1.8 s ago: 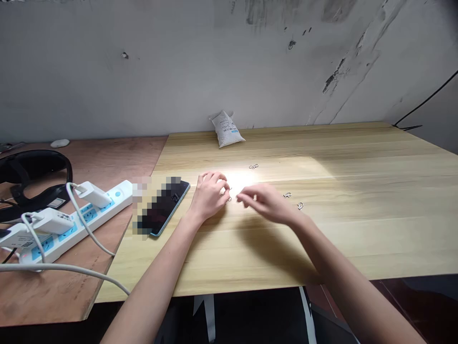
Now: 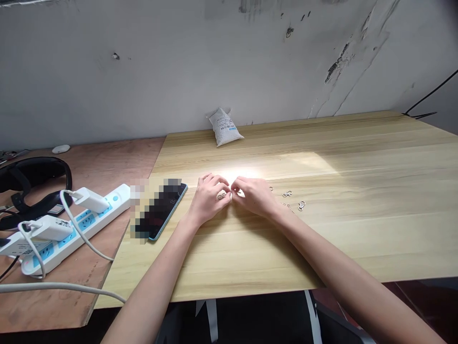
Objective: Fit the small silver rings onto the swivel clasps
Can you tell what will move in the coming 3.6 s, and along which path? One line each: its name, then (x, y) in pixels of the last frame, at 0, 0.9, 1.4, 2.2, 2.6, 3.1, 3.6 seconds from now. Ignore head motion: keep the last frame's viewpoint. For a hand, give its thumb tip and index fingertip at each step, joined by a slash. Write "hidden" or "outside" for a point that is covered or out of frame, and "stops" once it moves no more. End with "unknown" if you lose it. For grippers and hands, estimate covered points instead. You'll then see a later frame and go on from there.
right hand: (235, 190)/(235, 193) (233, 196)/(235, 196) (244, 189)/(242, 195) (240, 185)/(236, 188) (234, 191)/(232, 195) (235, 187)/(229, 186) (234, 186)/(221, 184)

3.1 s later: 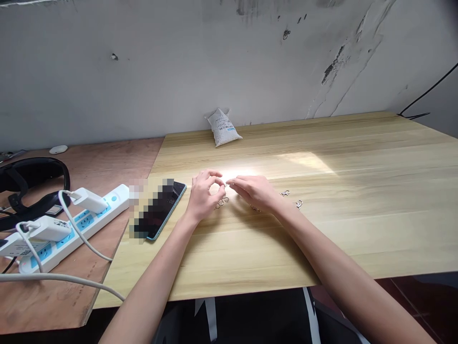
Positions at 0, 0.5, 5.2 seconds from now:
silver swivel clasp: (227, 184) hidden (258, 185)
left hand: (223, 186)/(224, 189) (224, 184)/(225, 187) (227, 196)/(226, 199)

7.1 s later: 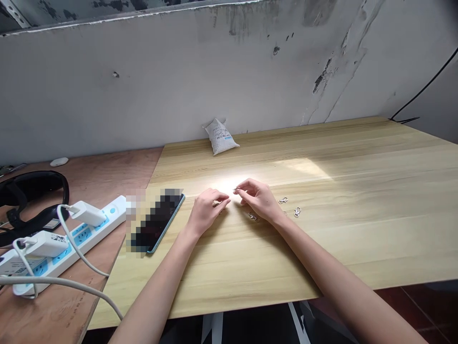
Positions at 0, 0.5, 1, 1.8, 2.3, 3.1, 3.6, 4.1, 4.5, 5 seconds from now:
silver swivel clasp: (236, 191) (233, 192) (232, 193) hidden hidden hidden hidden hidden (241, 183) (242, 180)
small silver ring: (229, 199) (226, 194) (229, 194) hidden hidden hidden hidden hidden (237, 181) (238, 178)
left hand: (229, 201)/(230, 201) (223, 198)/(227, 196) (228, 197)/(226, 200) (230, 197)/(230, 195) (229, 197)/(227, 195) (229, 201)/(232, 203) (232, 202)/(232, 202) (226, 198)/(228, 200) (218, 202)/(219, 202) (219, 197)/(222, 197)
right hand: (237, 192)/(237, 192) (236, 194)/(237, 194) (235, 192)/(234, 194) (231, 202)/(225, 197) (229, 200)/(225, 201) (233, 201)/(237, 211) (233, 200)/(235, 209) (232, 198)/(232, 208) (247, 187)/(245, 188) (252, 205)/(255, 206)

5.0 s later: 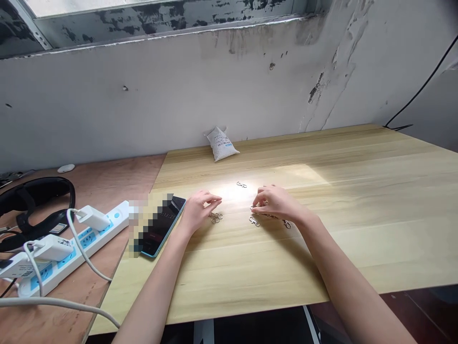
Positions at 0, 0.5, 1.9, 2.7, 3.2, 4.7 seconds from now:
silver swivel clasp: (253, 209) (250, 202) hidden (254, 203) (251, 206) (233, 202)
small silver ring: (221, 199) (225, 199) (227, 202) stops
left hand: (220, 200)/(222, 200) (225, 201)/(225, 200) (224, 204)/(226, 206) (227, 205)/(229, 207) stops
right hand: (252, 208)/(255, 209) (252, 203)/(249, 206) (256, 213)/(249, 211) (254, 200)/(258, 203) (258, 202)/(256, 210) (237, 202)/(237, 203)

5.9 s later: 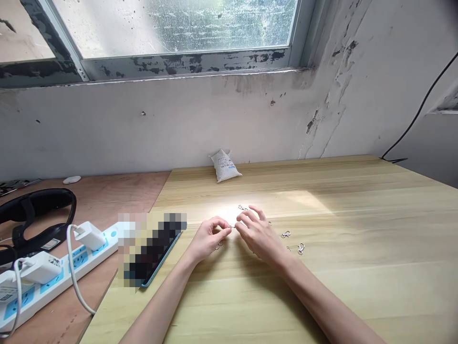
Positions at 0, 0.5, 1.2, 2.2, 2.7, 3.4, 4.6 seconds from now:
right hand: (245, 227)/(239, 231) (240, 229)/(238, 234) (237, 234)/(235, 239) stops

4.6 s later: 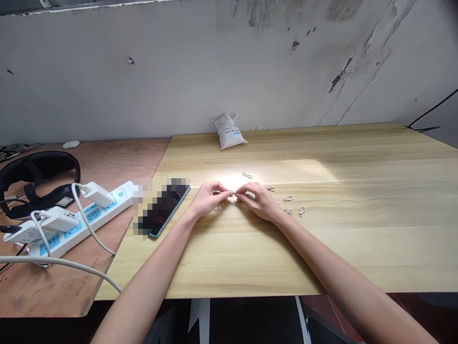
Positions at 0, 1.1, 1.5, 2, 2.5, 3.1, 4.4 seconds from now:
silver swivel clasp: (234, 193) (236, 189) (237, 190) (237, 188) (237, 188) (252, 183) hidden
small silver ring: (232, 193) (233, 188) (234, 189) (233, 188) (233, 188) (248, 182) hidden
left hand: (234, 193)/(229, 195) (234, 187)/(229, 185) (234, 190)/(233, 190) (232, 190)/(233, 190) (231, 189)/(233, 191) (214, 191)/(214, 189) (227, 186)/(229, 186)
right hand: (237, 194)/(236, 198) (237, 190)/(235, 192) (239, 191)/(237, 194) (240, 187)/(238, 192) (240, 186)/(239, 192) (254, 175)/(250, 173) (240, 188)/(240, 192)

